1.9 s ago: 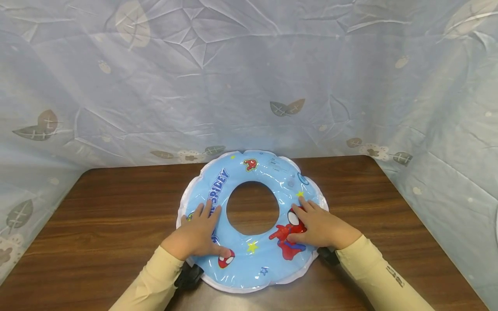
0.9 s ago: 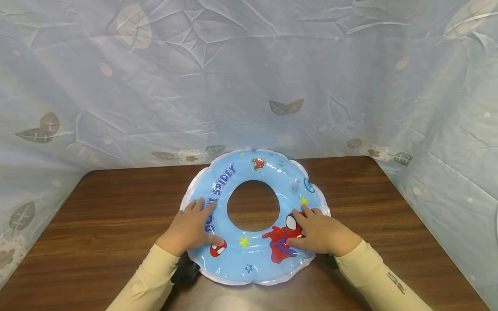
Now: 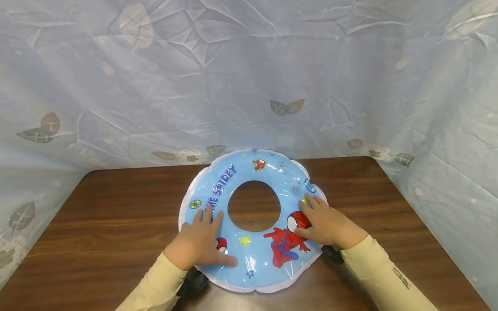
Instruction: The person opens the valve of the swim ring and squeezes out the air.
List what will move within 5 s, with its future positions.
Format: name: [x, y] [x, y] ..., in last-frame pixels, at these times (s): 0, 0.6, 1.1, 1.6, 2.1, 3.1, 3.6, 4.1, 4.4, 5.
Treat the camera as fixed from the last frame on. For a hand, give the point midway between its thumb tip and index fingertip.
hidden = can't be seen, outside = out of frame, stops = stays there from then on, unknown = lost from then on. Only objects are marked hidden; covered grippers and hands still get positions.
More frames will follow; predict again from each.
left hand: [228, 234] [230, 236] [228, 234] [227, 234] [224, 233] [228, 229] [227, 233] [222, 229] [219, 227] [227, 224]
right hand: [296, 217] [295, 219] [293, 221] [293, 223] [292, 229] [302, 205] [302, 207] [301, 222] [301, 229] [298, 204]

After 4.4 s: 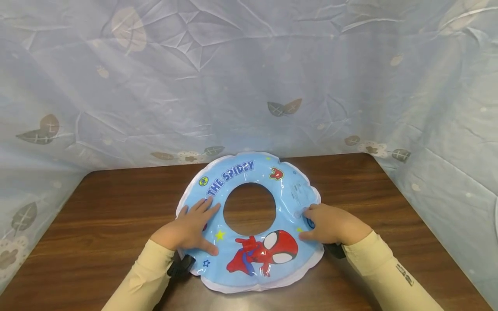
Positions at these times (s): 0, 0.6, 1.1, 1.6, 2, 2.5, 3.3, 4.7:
left hand: [219, 226] [226, 224] [228, 234] [224, 234] [215, 230] [211, 222] [225, 232] [231, 234]
right hand: [300, 227] [296, 203] [292, 213] [293, 227] [293, 237] [296, 239] [292, 215] [290, 229]

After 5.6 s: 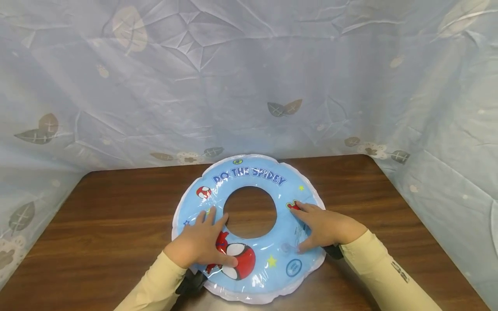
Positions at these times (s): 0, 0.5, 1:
left hand: [231, 236] [253, 207] unknown
right hand: [291, 227] [291, 211] unknown

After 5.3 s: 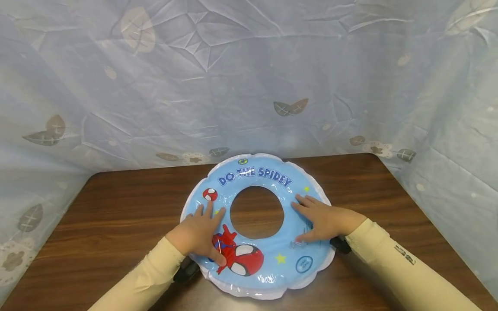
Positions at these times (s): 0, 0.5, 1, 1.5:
left hand: [224, 234] [245, 242] [247, 251] [250, 221]
right hand: [291, 220] [299, 232] [298, 235] [304, 211]

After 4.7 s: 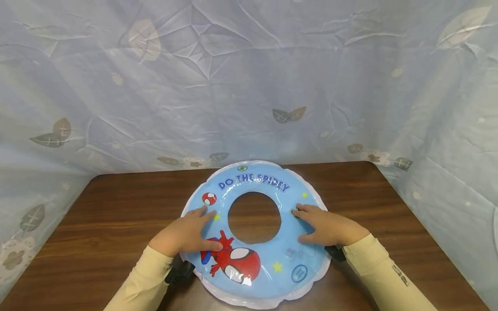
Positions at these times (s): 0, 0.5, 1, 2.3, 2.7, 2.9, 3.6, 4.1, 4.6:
left hand: [218, 229] [219, 231] [219, 230] [211, 201] [238, 238] [240, 244] [243, 246] unknown
right hand: [294, 224] [293, 224] [294, 223] [301, 212] [292, 228] [292, 234] [290, 237] [286, 238] [285, 237]

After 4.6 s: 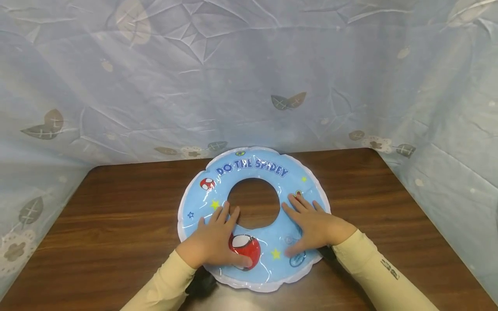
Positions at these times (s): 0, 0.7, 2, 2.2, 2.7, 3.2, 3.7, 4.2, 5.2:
left hand: [244, 232] [238, 230] [222, 237] [222, 238] [219, 239] [223, 236] [225, 241] [224, 238] [224, 237]

